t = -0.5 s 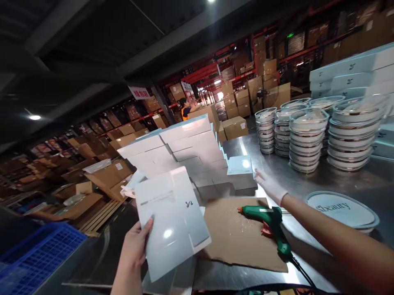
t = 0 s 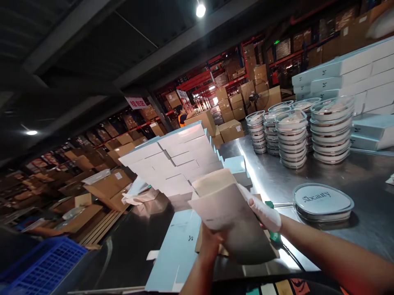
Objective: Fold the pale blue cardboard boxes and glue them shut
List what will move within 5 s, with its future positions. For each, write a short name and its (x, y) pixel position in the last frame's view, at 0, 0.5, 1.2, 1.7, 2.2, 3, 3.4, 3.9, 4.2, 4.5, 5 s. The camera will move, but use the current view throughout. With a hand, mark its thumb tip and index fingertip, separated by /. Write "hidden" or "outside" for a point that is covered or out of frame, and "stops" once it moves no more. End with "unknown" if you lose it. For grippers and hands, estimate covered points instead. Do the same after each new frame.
green hot glue gun: (272, 221) (272, 221) (261, 209) (263, 200) (264, 187) (263, 214) stops
pale blue cardboard box: (194, 218) (229, 215) (210, 215) (215, 224) (220, 225) (228, 229) (225, 231) (215, 193) (193, 185) (241, 204) (237, 217)
oval clear-lidded beauty case: (323, 202) (323, 202) (323, 202) (323, 202) (323, 202) (323, 202) (323, 202) (323, 202) (307, 189) (279, 165) (237, 208)

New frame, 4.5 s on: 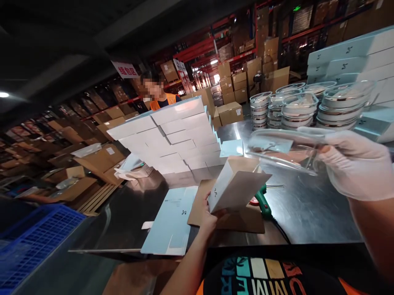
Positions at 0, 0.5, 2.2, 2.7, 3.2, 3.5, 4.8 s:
green hot glue gun: (263, 201) (263, 201) hidden (263, 180) (264, 193) stops
pale blue cardboard box: (237, 186) (232, 198) (229, 202) (224, 202) (227, 200) (222, 204) (229, 141)
oval clear-lidded beauty case: (284, 151) (232, 190) hidden hidden hidden hidden hidden
left hand: (227, 209)/(211, 192) (235, 224)/(218, 200) (227, 200)/(220, 192) (214, 196)/(210, 190) (217, 198)/(216, 190) (215, 200)/(208, 193) (176, 197)/(167, 197)
right hand: (309, 150)/(305, 146) (251, 204)/(249, 176) unknown

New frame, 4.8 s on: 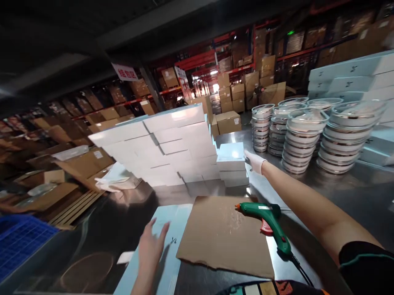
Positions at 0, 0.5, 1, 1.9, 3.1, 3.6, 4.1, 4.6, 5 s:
green hot glue gun: (267, 220) (267, 220) (267, 220) (267, 220) (294, 199) (259, 220) (268, 235) (276, 248) (276, 248)
pale blue cardboard box: (167, 246) (162, 241) (177, 243) (242, 251) (226, 259) (235, 252) (237, 262) (253, 273) (237, 259)
stack of oval beauty cases: (301, 147) (318, 162) (335, 177) stops
oval clear-lidded beauty case: (307, 120) (340, 130) (379, 142) stops
left hand: (164, 221)/(155, 219) (150, 237)/(138, 243) unknown

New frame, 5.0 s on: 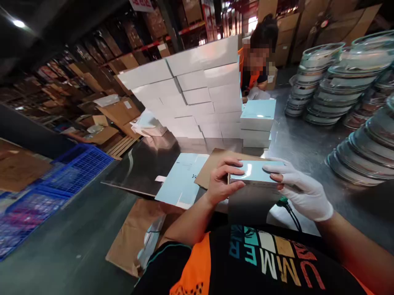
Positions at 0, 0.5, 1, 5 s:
pale blue cardboard box: (254, 190) (246, 185) (196, 128) (255, 190)
left hand: (246, 183)/(243, 174) (249, 200)/(255, 175) (197, 151)/(179, 138) unknown
right hand: (277, 184)/(271, 178) (260, 188)/(252, 166) outside (267, 186)/(266, 169)

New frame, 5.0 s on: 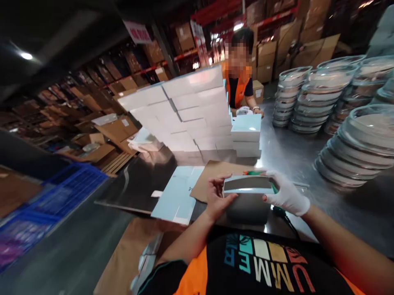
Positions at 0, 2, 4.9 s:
pale blue cardboard box: (248, 199) (248, 111) (248, 111)
pale blue cardboard box: (179, 194) (179, 194) (172, 180)
right hand: (257, 195)/(255, 178) (291, 189)/(287, 187) (305, 207)/(302, 198)

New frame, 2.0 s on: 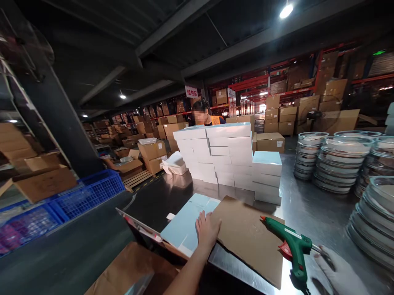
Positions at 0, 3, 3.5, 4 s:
pale blue cardboard box: (188, 223) (189, 205) (262, 259) (286, 256)
left hand: (218, 222)/(212, 215) (184, 195)/(180, 203) (244, 271)/(261, 254) (277, 276)/(284, 259)
right hand: (314, 252)/(309, 249) (338, 289)/(333, 275) (298, 250)/(290, 217) (311, 236)/(314, 214)

